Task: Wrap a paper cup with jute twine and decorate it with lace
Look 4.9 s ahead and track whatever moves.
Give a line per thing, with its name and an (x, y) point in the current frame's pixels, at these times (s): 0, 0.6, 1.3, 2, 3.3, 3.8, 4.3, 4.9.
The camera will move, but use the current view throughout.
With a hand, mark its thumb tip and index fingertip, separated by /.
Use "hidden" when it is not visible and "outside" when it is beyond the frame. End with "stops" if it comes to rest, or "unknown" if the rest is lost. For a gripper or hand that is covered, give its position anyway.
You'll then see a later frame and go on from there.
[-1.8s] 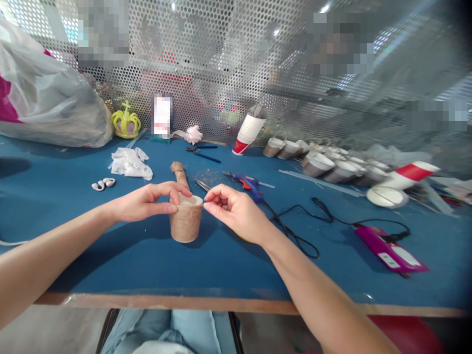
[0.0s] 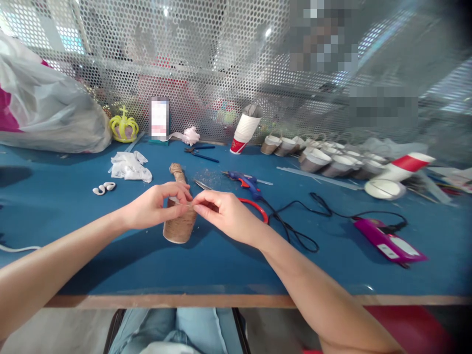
left hand: (188, 209)/(184, 211) (184, 206)/(178, 211) (180, 205)/(175, 211) (190, 214)/(186, 216) (185, 206)/(179, 208) (183, 201)/(175, 203) stops
right hand: (195, 207)/(191, 211) (202, 212)/(197, 202) (198, 209)/(196, 211) (192, 212)/(189, 215) (207, 193)/(215, 200) (211, 187)/(216, 200) (208, 191)/(205, 198) (191, 214)/(195, 221)

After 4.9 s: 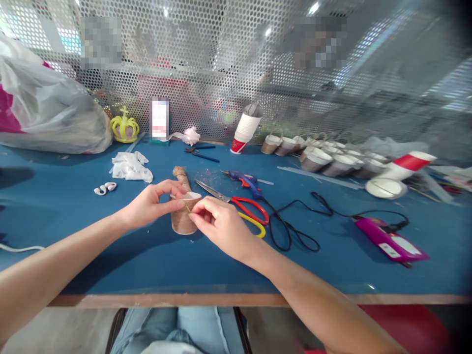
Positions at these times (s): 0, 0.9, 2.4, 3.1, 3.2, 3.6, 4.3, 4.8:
blue hot glue gun: (248, 182) (246, 180) (224, 206) (221, 208) (222, 207) (225, 205) stops
left hand: (186, 203)/(180, 203) (186, 212)/(176, 210) (184, 199)/(174, 200) stops
right hand: (192, 214)/(196, 220) (243, 179)/(244, 184) (217, 214)/(221, 222) (215, 217)/(215, 216) (215, 216)/(216, 217) (217, 213)/(219, 220) stops

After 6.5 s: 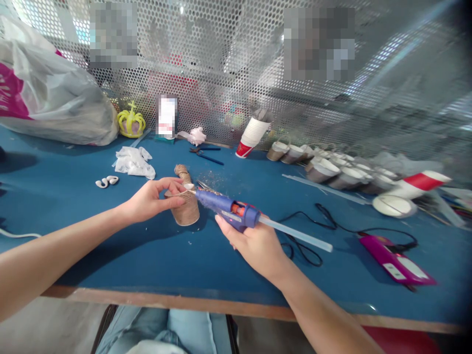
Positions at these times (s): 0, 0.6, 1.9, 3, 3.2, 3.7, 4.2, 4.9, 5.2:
twine-wrapped paper cup: (185, 206) (184, 206) (183, 211) (184, 220) (184, 220) (183, 221) (182, 216) stops
blue hot glue gun: (228, 207) (228, 207) (239, 181) (248, 186) stops
left hand: (186, 200)/(175, 201) (186, 200)/(173, 202) (187, 204)/(173, 205) (184, 216)/(172, 214) (184, 216)/(173, 215) (182, 215)/(173, 214) (184, 208)/(189, 192) (184, 204)/(189, 189) (163, 165)/(158, 179)
right hand: (218, 217)/(220, 228) (219, 216)/(220, 228) (230, 182)/(237, 186) (204, 207)/(207, 212) (202, 207)/(206, 211) (199, 206)/(197, 207) (197, 204)/(198, 207) stops

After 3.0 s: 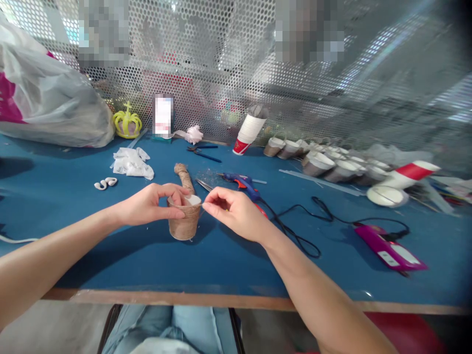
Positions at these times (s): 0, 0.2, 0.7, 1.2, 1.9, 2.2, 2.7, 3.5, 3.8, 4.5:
twine-wrapped paper cup: (184, 218) (184, 219) (184, 219) (182, 215) (181, 214) (181, 212) (180, 213) (181, 206) (183, 191) (183, 194)
left hand: (185, 214)/(173, 213) (184, 215)/(173, 213) (183, 214)/(173, 213) (184, 206)/(189, 190) (184, 203)/(189, 187) (162, 165)/(157, 178) (186, 206)/(183, 194) (190, 209)/(178, 178) (192, 207)/(182, 173) (193, 206)/(184, 183)
right hand: (204, 205)/(207, 209) (202, 205)/(206, 208) (199, 204)/(197, 205) (196, 202)/(197, 205) (196, 200)/(197, 204) (196, 199)/(197, 203) (194, 199)/(195, 204) (198, 201)/(193, 199) (197, 205)/(196, 190) (215, 188)/(209, 184)

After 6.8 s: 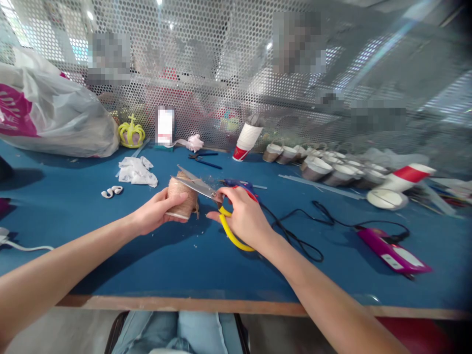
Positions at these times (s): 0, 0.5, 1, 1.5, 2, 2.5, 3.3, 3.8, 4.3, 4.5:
twine-wrapped paper cup: (181, 199) (182, 199) (182, 199) (180, 196) (198, 214) (188, 200) (193, 205) (196, 208) (195, 209) (190, 196)
scissors with red and yellow handles: (219, 200) (220, 201) (226, 200) (228, 200) (229, 196) (243, 201) (235, 203) (233, 208) stops
left hand: (188, 194)/(191, 192) (189, 196)/(191, 193) (189, 195)/(192, 191) (190, 195)/(188, 186) (202, 226)/(202, 201) (188, 197)/(197, 187) unknown
right hand: (207, 211)/(216, 198) (207, 210)/(217, 201) (210, 206)/(219, 197) (218, 216)/(226, 198) (220, 203)/(225, 203) (252, 193)/(238, 211) (231, 213)/(234, 205) (210, 188)/(206, 197) (208, 192)/(202, 189) (218, 184)/(211, 184)

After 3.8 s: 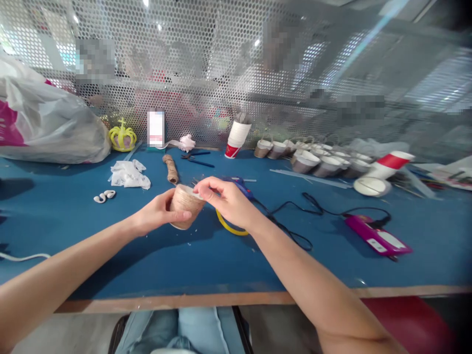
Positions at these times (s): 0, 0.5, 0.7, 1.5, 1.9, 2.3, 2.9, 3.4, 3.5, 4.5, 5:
twine-wrapped paper cup: (186, 206) (186, 207) (181, 196) (186, 202) (186, 189) (185, 182) stops
scissors with red and yellow handles: (221, 205) (221, 205) (221, 205) (221, 205) (221, 205) (221, 205) (222, 198) (226, 194) (228, 195) (224, 196) (222, 202)
left hand: (192, 213)/(192, 196) (194, 214)/(189, 197) (190, 204)/(182, 188) (194, 212)/(188, 192) (188, 202)/(182, 181) (174, 222)/(165, 198) (239, 296)/(240, 235) outside/(294, 282) (226, 309)/(227, 243) (253, 339)/(254, 265) (142, 149)/(139, 148)
right hand: (197, 186)/(195, 195) (197, 189)/(191, 187) (206, 182)/(199, 182) (197, 191)/(196, 196) (196, 193)/(195, 191) (202, 188)/(199, 174) (234, 210)/(230, 193) (234, 207)/(230, 192) (234, 207)/(230, 193) (230, 210)/(227, 193) (225, 211)/(229, 204)

